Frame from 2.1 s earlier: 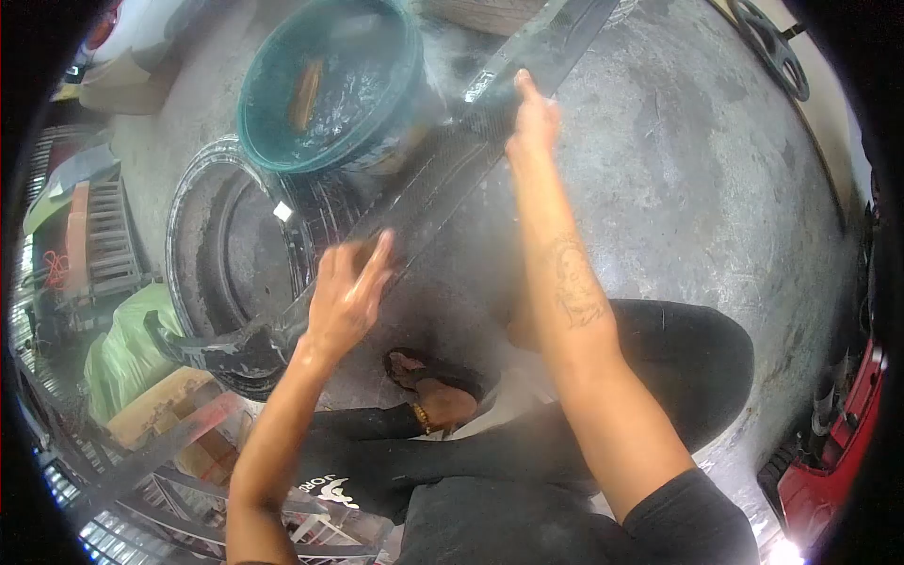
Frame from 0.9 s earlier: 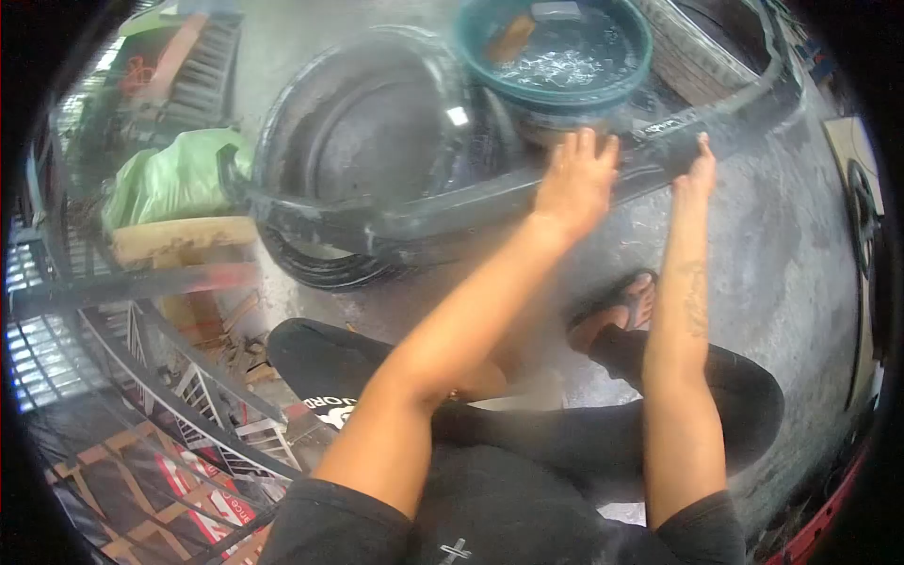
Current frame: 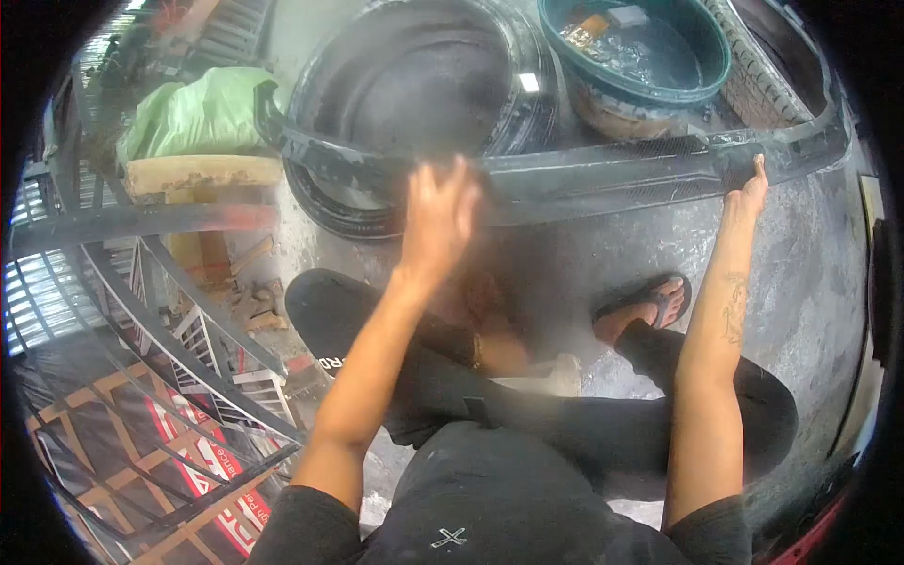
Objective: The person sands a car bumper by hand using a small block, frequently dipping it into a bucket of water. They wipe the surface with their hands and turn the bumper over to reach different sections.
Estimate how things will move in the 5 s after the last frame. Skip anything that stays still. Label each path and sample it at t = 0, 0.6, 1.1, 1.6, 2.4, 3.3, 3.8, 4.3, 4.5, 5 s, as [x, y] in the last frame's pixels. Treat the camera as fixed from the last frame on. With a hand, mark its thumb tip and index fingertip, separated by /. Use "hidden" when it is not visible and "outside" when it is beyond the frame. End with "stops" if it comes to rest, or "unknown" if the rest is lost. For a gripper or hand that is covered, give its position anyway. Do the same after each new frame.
long black carbon-fibre bumper lip: [565, 185] [576, 185] [545, 186] [564, 181] [574, 177] [592, 181] [598, 179] [598, 178] [593, 178] [562, 182]
left hand: [473, 191]/[460, 162] [489, 205]/[481, 171] [386, 176]/[376, 166] [434, 164]/[422, 142] [441, 200]/[427, 177] [458, 171]/[449, 144] [463, 184]/[458, 158] [467, 186]/[457, 157] [459, 156]/[447, 134] [403, 188]/[387, 170]
right hand: [756, 154]/[749, 153] [760, 149]/[754, 148] [781, 86]/[790, 89] [517, 231]/[485, 150] [520, 226]/[482, 151] [528, 221]/[491, 151] [521, 224]/[495, 148] [529, 223]/[495, 152] [527, 223]/[492, 150] [448, 277]/[438, 195]

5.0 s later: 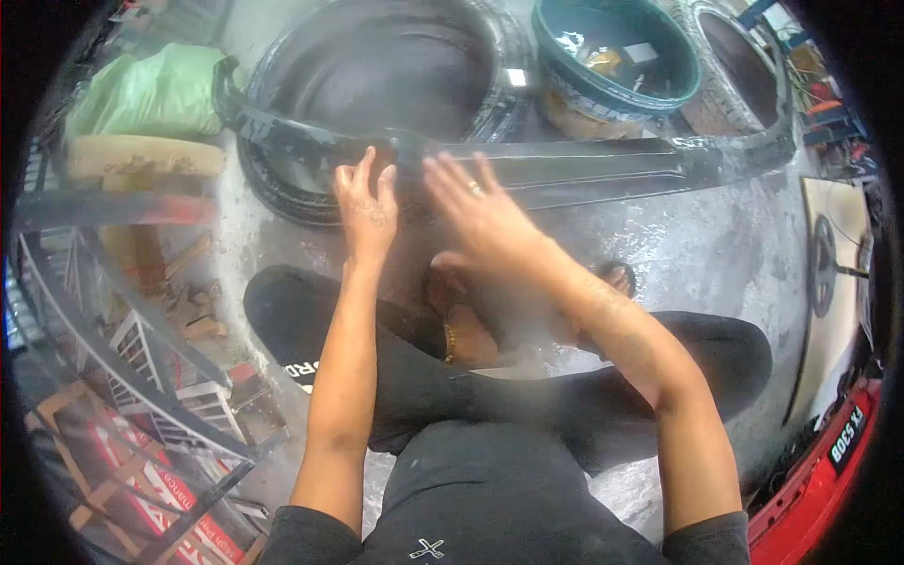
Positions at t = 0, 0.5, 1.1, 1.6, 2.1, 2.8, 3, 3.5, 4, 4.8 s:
long black carbon-fibre bumper lip: [544, 169] [544, 169] [544, 169] [544, 169] [544, 169] [569, 172] [588, 173] [583, 168] [557, 167] [557, 167]
black sandpaper sheet: [379, 172] [387, 170] [387, 167] [385, 167] [383, 165] [500, 207] [535, 203] [587, 205] [555, 188] [806, 161]
brown wooden sanding block: [379, 172] [376, 165] [372, 150] [367, 168] [375, 163] [559, 208] [626, 205] [687, 213] [648, 231] hidden
left hand: [390, 167]/[371, 148] [397, 172]/[377, 149] [394, 173]/[376, 148] [395, 173]/[376, 151] [395, 173]/[376, 148] [486, 230]/[509, 192] [518, 224]/[546, 188] [569, 221]/[603, 194] [541, 161]/[558, 159] [645, 31]/[628, 16]
right hand: [436, 262]/[430, 176] [611, 55]/[619, 57] [599, 16]/[590, 34] [526, 262]/[498, 199] [641, 256]/[643, 188] [708, 205]/[679, 158] [715, 201]/[702, 147] [732, 202]/[705, 164] [704, 97]/[686, 87] [818, 163]/[824, 166]

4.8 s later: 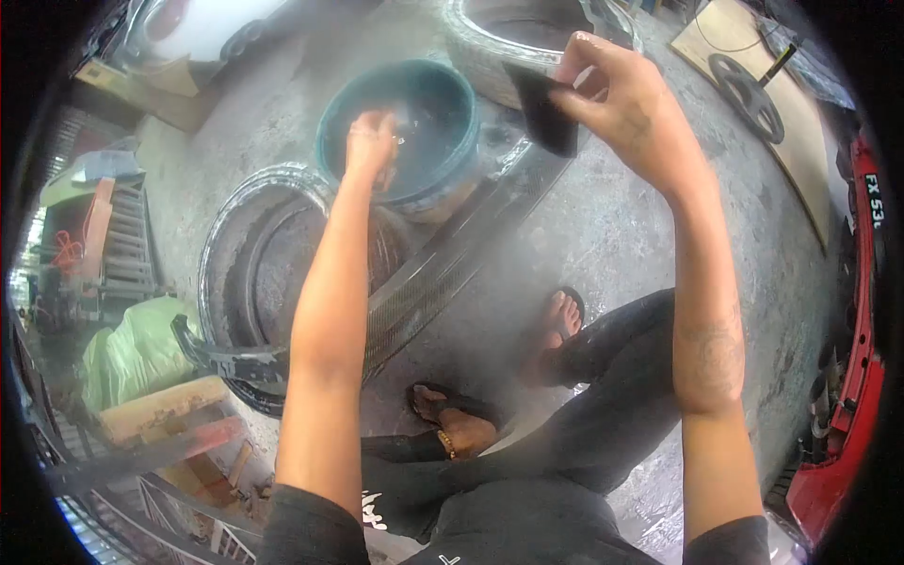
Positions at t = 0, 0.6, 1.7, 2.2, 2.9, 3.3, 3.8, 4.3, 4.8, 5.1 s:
black sandpaper sheet: [544, 110] [584, 121] [407, 353] [359, 333] [415, 357] [372, 335] [366, 356] [359, 341] [328, 367] [314, 379]
small grey sanding block: hidden hidden [376, 359] [380, 370] [373, 360] [372, 365] [375, 366] [370, 356] [327, 351] [322, 370]
left hand: [392, 112]/[376, 108] [427, 138]/[419, 121] [372, 361]/[354, 312] [351, 377]/[362, 318] [314, 370]/[363, 316] [348, 343]/[346, 309] [327, 348]/[359, 313] [320, 336]/[342, 296] [322, 372]/[312, 330] [335, 385]/[309, 360]
right hand: [556, 93]/[572, 80] [580, 91]/[585, 76] [380, 338]/[380, 312] [385, 321]/[388, 307] [387, 324]/[371, 305] [387, 342]/[390, 313] [385, 343]/[363, 326] [378, 325]/[400, 311] [361, 374]/[339, 344] [395, 271]/[418, 261]

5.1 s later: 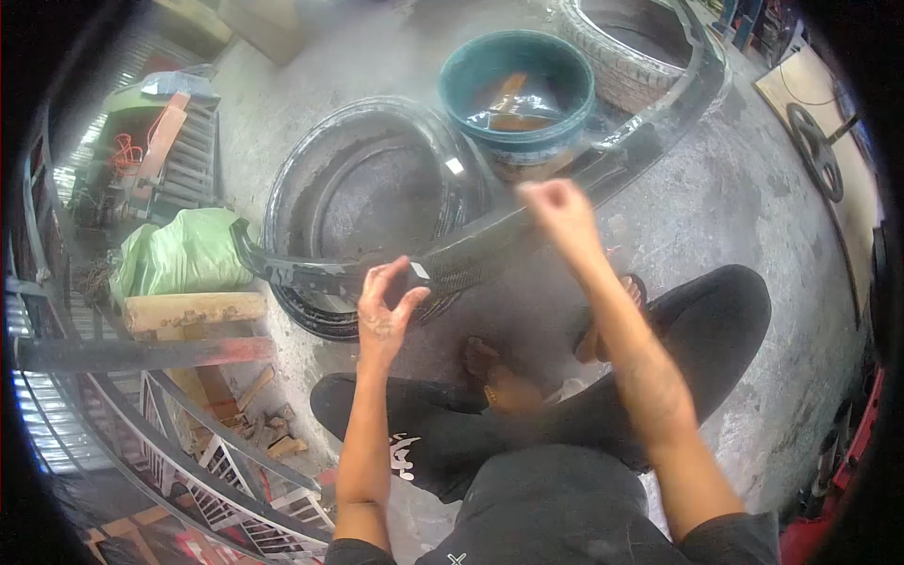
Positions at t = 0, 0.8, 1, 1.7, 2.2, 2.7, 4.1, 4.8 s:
long black carbon-fibre bumper lip: [501, 233] [529, 212] [535, 217] [491, 236] [438, 259] [433, 268] [452, 267] [407, 289]
black sandpaper sheet: [403, 280] [444, 274] [456, 273] [353, 312] [313, 335] [314, 348] hidden [319, 341]
small grey sanding block: [411, 275] [454, 273] [466, 272] [357, 306] [324, 337] [314, 345] hidden [320, 339]
left hand: [423, 291]/[404, 259] [537, 253]/[539, 229] [472, 287]/[474, 266] [362, 308]/[351, 303] [304, 319]/[302, 321] [315, 339]/[314, 337] [375, 311]/[364, 313] [325, 334]/[309, 334]
right hand: [519, 190]/[533, 193] [646, 188]/[590, 149] [642, 190]/[593, 150] [610, 173]/[561, 157] [483, 288]/[494, 302] [418, 310]/[388, 249] [384, 266]/[401, 256] [359, 333]/[330, 275]

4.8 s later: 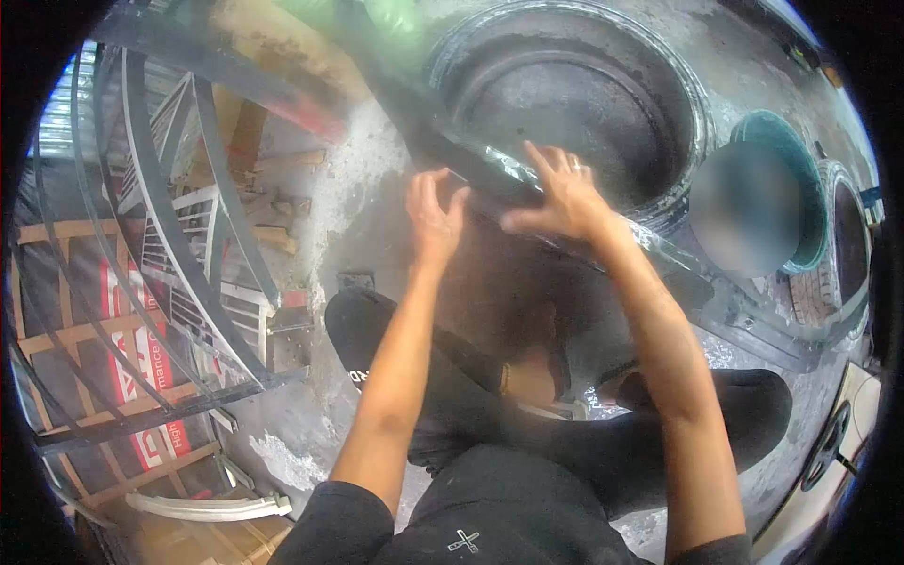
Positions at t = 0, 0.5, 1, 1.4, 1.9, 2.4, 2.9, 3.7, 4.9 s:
black sandpaper sheet: [449, 189] [448, 186] [447, 183] [446, 180] [446, 183] [445, 186] [387, 147] [431, 174] hidden
small grey sanding block: [452, 189] [451, 186] [449, 183] [449, 181] [449, 184] [449, 187] [390, 144] [434, 174] hidden
left hand: [462, 188]/[444, 173] [468, 197]/[459, 188] [457, 183]/[440, 175] [447, 179]/[434, 169] [436, 173]/[430, 163] [448, 181]/[443, 173] [388, 142]/[380, 137] [428, 172]/[427, 162] [421, 155]/[418, 148]
right hand: [511, 228]/[532, 143] [544, 246]/[528, 173] [542, 243]/[526, 170] [540, 241]/[523, 172] stops

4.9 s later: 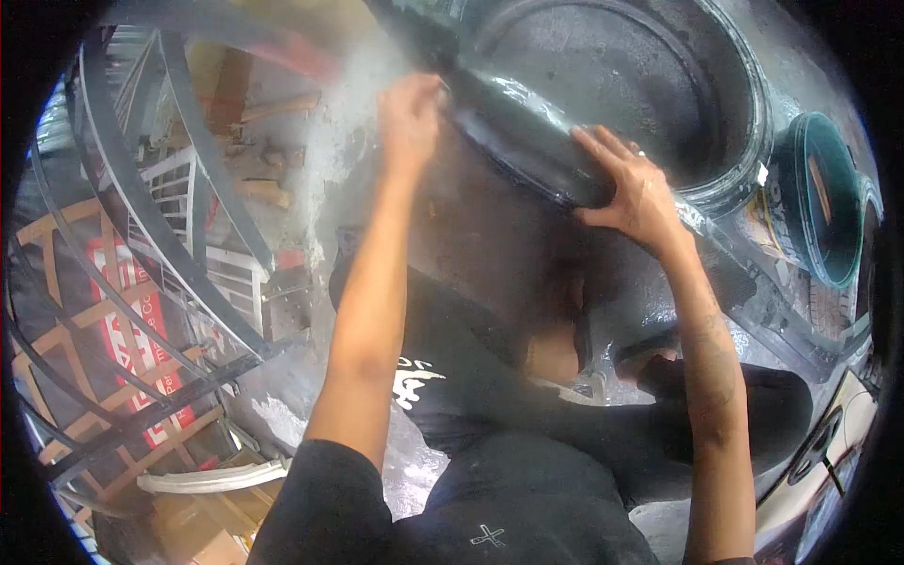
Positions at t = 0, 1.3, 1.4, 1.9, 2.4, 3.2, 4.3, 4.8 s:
long black carbon-fibre bumper lip: [647, 223] [669, 239] [665, 238] [665, 234] [666, 233] [657, 234] [657, 230] [648, 226]
left hand: [444, 97]/[440, 88] [530, 155]/[506, 144] [545, 161]/[518, 156] [599, 198]/[572, 188] [509, 136]/[482, 138] [546, 161]/[517, 146] [558, 137]/[536, 128] [496, 84]/[473, 84]
right hand: [585, 211]/[576, 126] [620, 175]/[643, 169] [617, 168]/[641, 167] [617, 172]/[643, 175] [616, 174]/[636, 169] [618, 170]/[644, 180] [635, 156]/[630, 155] [635, 159]/[630, 160]

